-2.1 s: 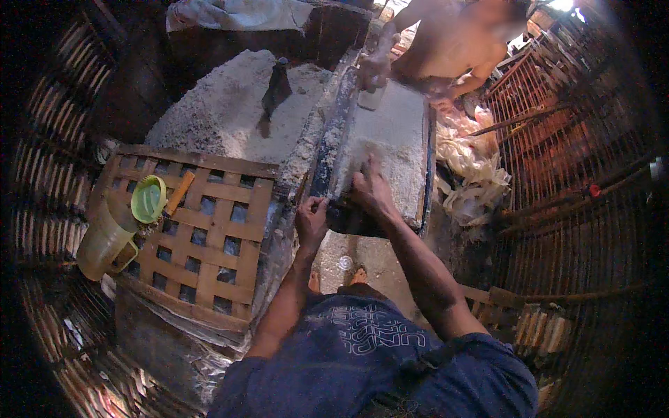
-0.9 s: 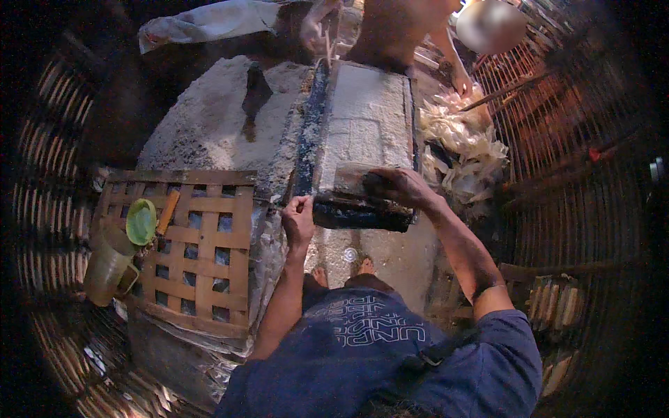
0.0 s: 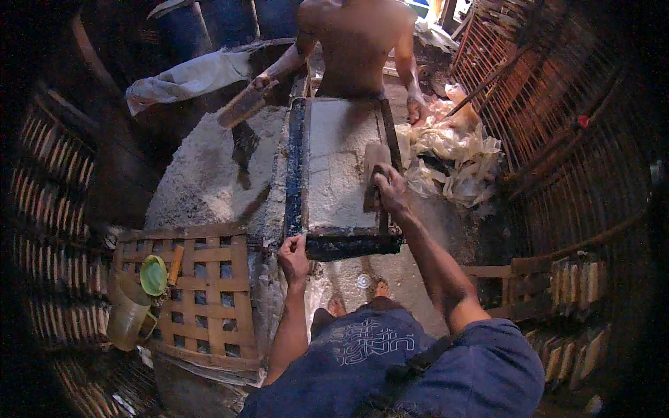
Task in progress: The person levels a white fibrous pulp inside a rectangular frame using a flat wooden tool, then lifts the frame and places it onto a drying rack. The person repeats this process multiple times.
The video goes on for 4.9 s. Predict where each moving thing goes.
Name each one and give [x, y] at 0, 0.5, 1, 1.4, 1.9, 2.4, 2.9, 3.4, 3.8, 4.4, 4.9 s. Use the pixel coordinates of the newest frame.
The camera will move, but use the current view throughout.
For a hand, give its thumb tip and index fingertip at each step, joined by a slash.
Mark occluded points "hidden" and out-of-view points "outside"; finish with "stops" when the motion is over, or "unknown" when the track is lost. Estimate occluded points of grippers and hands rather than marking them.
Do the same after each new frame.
flat wooden trowel with dark handle: [376, 169] [358, 179] [449, 198] [442, 215] [431, 205] [434, 194] [438, 184] [392, 242] [453, 400] outside outside
black tray with white pulp slab: [342, 170] [342, 170] [342, 170] [342, 170] [348, 166] [344, 166] [351, 162] [298, 135] [435, 301] outside outside
left hand: [305, 233]/[303, 235] [297, 236]/[295, 235] [293, 239]/[285, 230] [296, 241]/[281, 231] [295, 213]/[273, 212] [285, 195]/[279, 207] [286, 191]/[289, 213] [216, 161]/[215, 180] [326, 279]/[317, 293] [517, 389]/[509, 387] outside
right hand: [379, 176]/[378, 170] [367, 185]/[366, 179] [435, 219]/[425, 216] [434, 232]/[421, 230] [424, 226]/[417, 226] [424, 210]/[420, 213] [421, 193]/[415, 196] [365, 250]/[367, 244] [427, 395]/[421, 387] outside outside

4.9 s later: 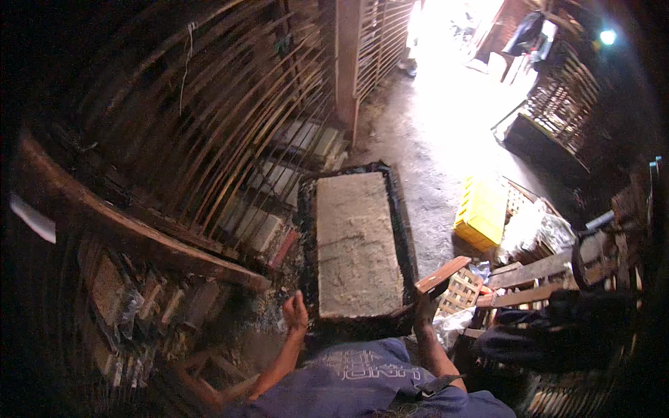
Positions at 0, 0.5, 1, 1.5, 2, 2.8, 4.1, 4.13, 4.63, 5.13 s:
flat wooden trowel with dark handle: [440, 276] [445, 185] [414, 151] [391, 128] [371, 112] [387, 129] [350, 241] [345, 243] [261, 407] outside
black tray with white pulp slab: [356, 247] [376, 178] [363, 158] [347, 145] [322, 133] [317, 121] hidden hidden hidden hidden
left hand: [298, 294]/[299, 309] [343, 230]/[347, 240] [348, 205]/[351, 215] [344, 194]/[346, 199] [313, 165]/[314, 170] [325, 150]/[317, 158] [400, 381]/[401, 379] [400, 380]/[401, 379] [411, 409]/[409, 405] outside
right hand: [423, 284]/[418, 293] [435, 193]/[435, 206] [410, 155]/[413, 165] [388, 135]/[390, 138] [357, 117]/[357, 117] [387, 132]/[388, 137] [351, 239]/[348, 229] [347, 244]/[344, 233] [261, 410]/[259, 401] outside

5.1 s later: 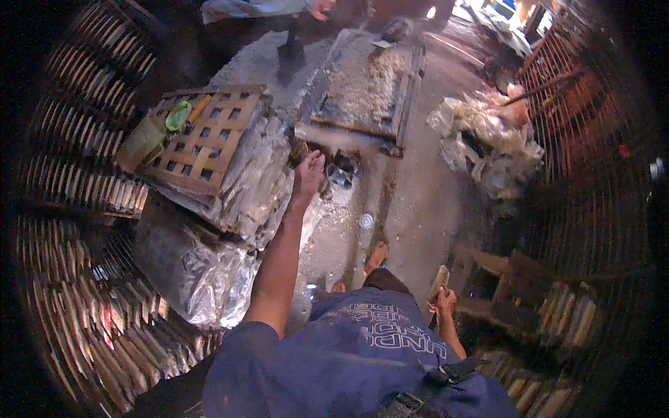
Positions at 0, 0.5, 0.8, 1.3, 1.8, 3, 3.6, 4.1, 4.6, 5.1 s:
flat wooden trowel with dark handle: [439, 285] [423, 133] [344, 143] [339, 112] [391, 122] [407, 69] [355, 85] [360, 107] [394, 130] [377, 115]
left hand: [320, 160]/[320, 155] [312, 128]/[311, 127] [313, 129]/[313, 129] [317, 126]/[318, 127] [321, 126]/[321, 128] [317, 132]/[317, 132] [319, 130]/[320, 132] [319, 123]/[319, 125] [318, 130]/[318, 131] [319, 126]/[319, 126]
right hand: [442, 287]/[442, 292] [426, 139]/[426, 136] [356, 148]/[358, 146] [345, 118]/[350, 115] [400, 132]/[405, 125] [408, 75]/[413, 76] [361, 92]/[367, 91] [361, 117]/[367, 111] [392, 141]/[400, 134] [375, 124]/[381, 119]

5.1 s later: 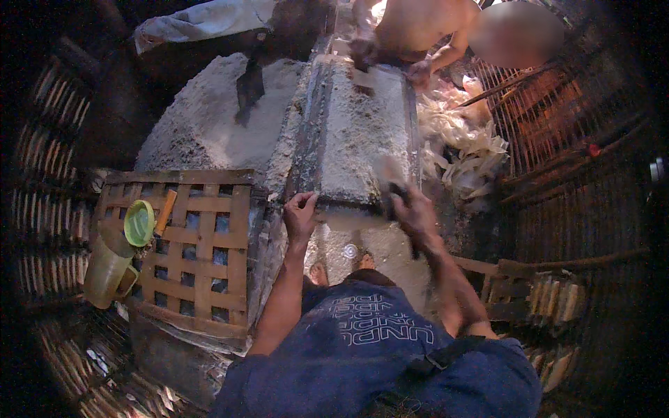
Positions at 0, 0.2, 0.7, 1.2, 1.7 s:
flat wooden trowel with dark handle: [392, 184] [336, 202] [426, 193] [400, 164] [345, 159]
right hand: [394, 198]/[396, 188] [352, 223]/[354, 210] [437, 217]/[439, 201] [399, 174]/[408, 161] [337, 172]/[351, 147]

